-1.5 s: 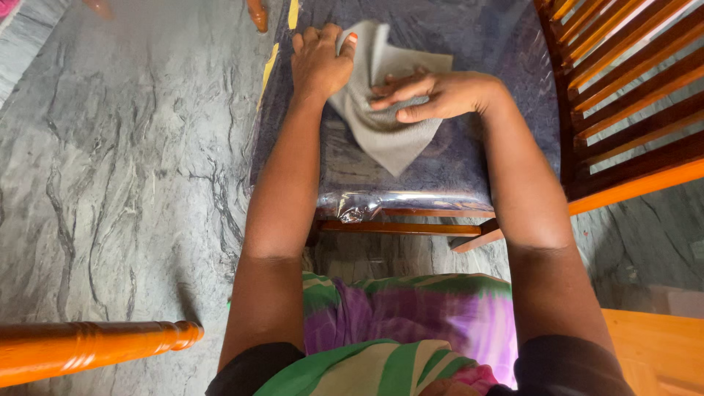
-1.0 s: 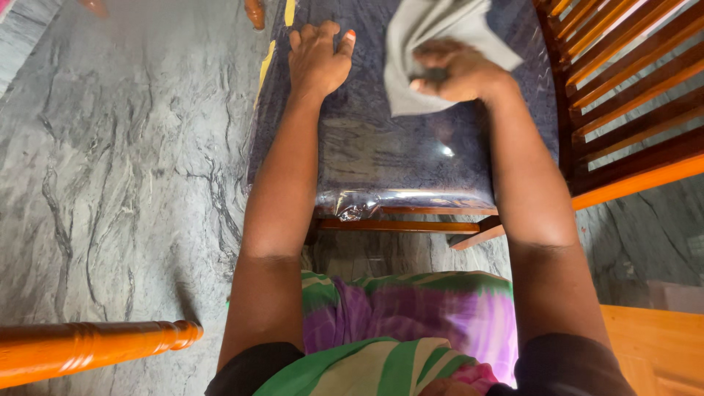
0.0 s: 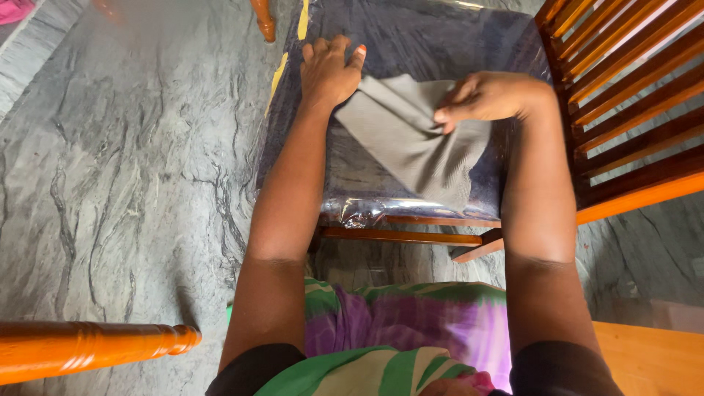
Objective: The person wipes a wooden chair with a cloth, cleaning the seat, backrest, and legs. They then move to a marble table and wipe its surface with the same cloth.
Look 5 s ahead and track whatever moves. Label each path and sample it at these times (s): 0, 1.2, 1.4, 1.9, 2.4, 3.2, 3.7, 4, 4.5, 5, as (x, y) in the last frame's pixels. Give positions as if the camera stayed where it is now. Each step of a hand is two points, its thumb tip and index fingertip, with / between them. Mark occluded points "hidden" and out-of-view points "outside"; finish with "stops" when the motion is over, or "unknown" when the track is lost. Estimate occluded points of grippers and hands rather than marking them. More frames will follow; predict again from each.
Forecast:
grey cloth: (418, 134) (481, 51) (404, 77) (396, 47) (345, 48) (346, 150) (461, 176) (481, 169) (430, 61) (454, 101)
left hand: (362, 50)/(347, 43) (358, 46)/(345, 31) (370, 39)/(366, 26) (441, 97)/(436, 65) (369, 85)/(362, 55) (358, 223)/(359, 223) (403, 196)/(394, 184) (439, 136)/(436, 106) (400, 42)/(396, 22) (403, 56)/(401, 43)
right hand: (440, 119)/(447, 132) (445, 79)/(465, 58) (411, 117)/(398, 99) (451, 91)/(451, 62) (447, 89)/(449, 55) (359, 220)/(340, 172) (499, 226)/(494, 196) (470, 215)/(502, 168) (390, 85)/(396, 50) unknown

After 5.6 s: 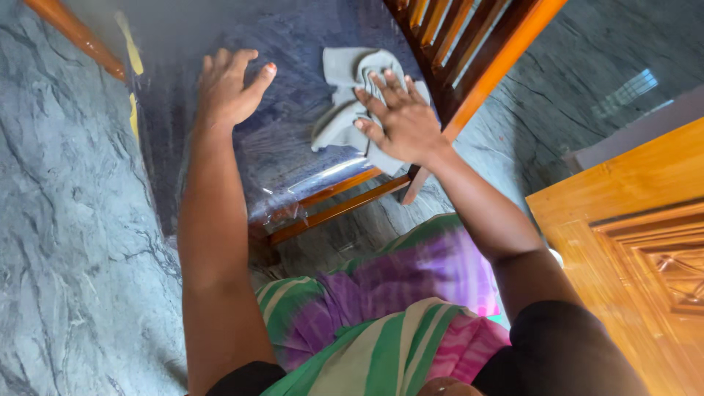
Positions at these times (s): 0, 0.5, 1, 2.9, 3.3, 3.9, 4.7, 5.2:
grey cloth: (363, 105) (426, 60) outside hidden (510, 7) (506, 25) (342, 60) (270, 55)
wooden chair with blue seat: (347, 77) (347, 77) (347, 77) (347, 77) (347, 77) (357, 91) (257, 66) (248, 86)
left hand: (272, 69)/(254, 55) (496, 64)/outside (448, 65)/(452, 66) (417, 38)/(432, 25) (444, 55)/(442, 27) (333, 189)/(324, 160) (276, 143)/(231, 101) (255, 142)/(267, 91)

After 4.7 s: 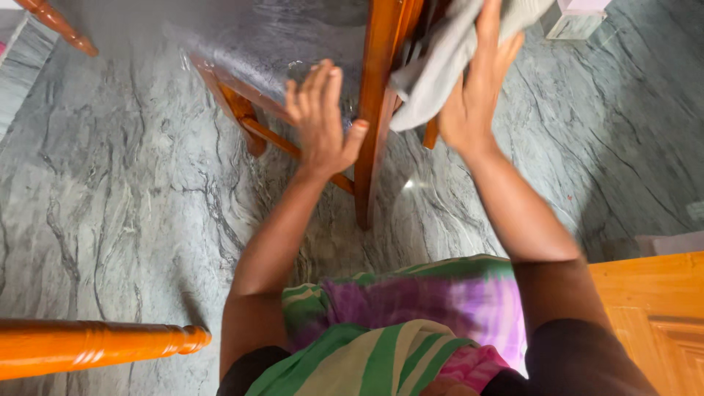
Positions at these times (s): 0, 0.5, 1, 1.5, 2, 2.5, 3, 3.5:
grey cloth: (445, 61) (380, 41) (377, 125) (391, 77) (331, 112) (404, 78) (305, 185) (302, 176)
wooden chair with blue seat: (363, 49) (349, 66) (351, 70) (326, 72) (326, 75) (332, 86) stops
left hand: (356, 121)/(331, 73) (340, 112)/(364, 74) (347, 112)/(341, 71) (268, 83)/(211, 69) (283, 128)/(245, 114) (265, 144)/(254, 117) (269, 143)/(253, 124) (264, 139)/(254, 123)
right hand: (451, 59)/(483, 17) (394, 17)/(410, 6) (343, 150)/(366, 124) (359, 101)/(387, 81) (304, 143)/(311, 112) (367, 90)/(410, 62) (286, 199)/(280, 186) (280, 187)/(279, 169)

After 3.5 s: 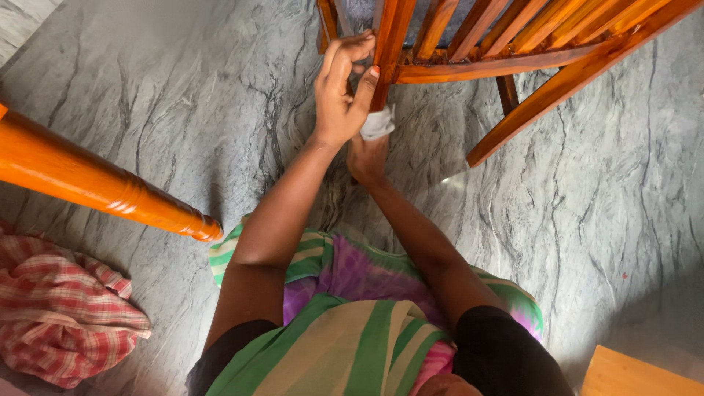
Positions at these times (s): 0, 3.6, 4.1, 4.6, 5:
grey cloth: (377, 123) hidden hidden (692, 5) (641, 27)
wooden chair with blue seat: (462, 38) outside outside (475, 13) (459, 10)
left hand: (371, 65)/(371, 41) (427, 59)/(427, 30) (412, 65)/(419, 34) (391, 55)/(385, 16) (380, 30)/outside

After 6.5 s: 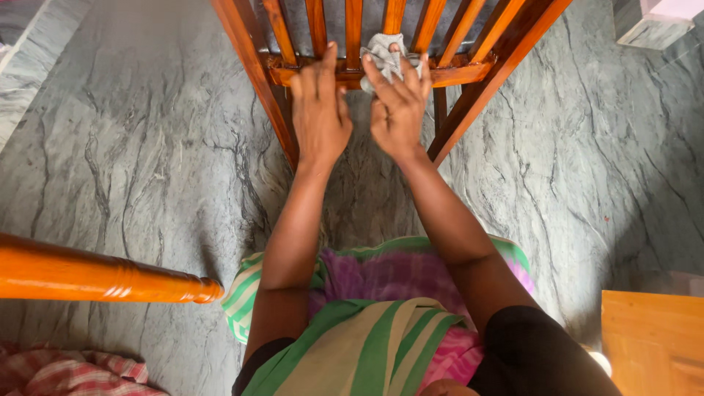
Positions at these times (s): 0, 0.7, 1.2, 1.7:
grey cloth: (387, 59) (378, 109) (374, 122) (406, 97)
left hand: (338, 97)/(325, 43) (367, 82)/(354, 86) (366, 76)/(348, 76) (358, 94)/(351, 75)
right hand: (379, 92)/(367, 55) (435, 82)/(434, 62) (378, 113)/(380, 96) (490, 48)/(489, 46)

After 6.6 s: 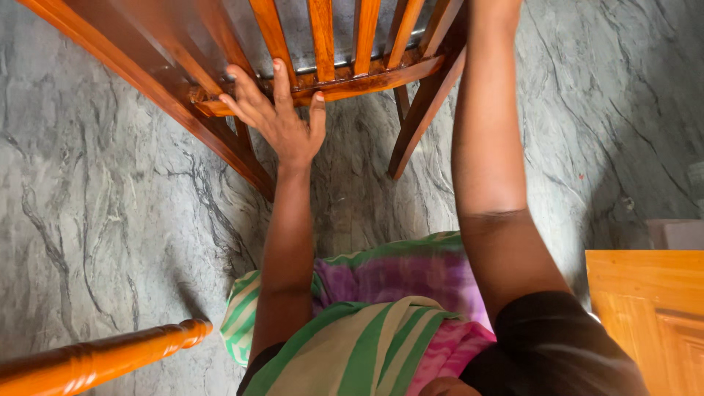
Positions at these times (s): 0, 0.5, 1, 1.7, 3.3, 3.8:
grey cloth: hidden (445, 96) (412, 150) (446, 96) (311, 34) (178, 70)
wooden chair with blue seat: (324, 49) (331, 60) (325, 71) (323, 62) (317, 84) (279, 75)
left hand: (315, 89)/(277, 64) (309, 95)/(274, 62) (302, 101)/(276, 65) (301, 94)/(280, 63) (130, 87)/(86, 63) (151, 85)/(134, 67)

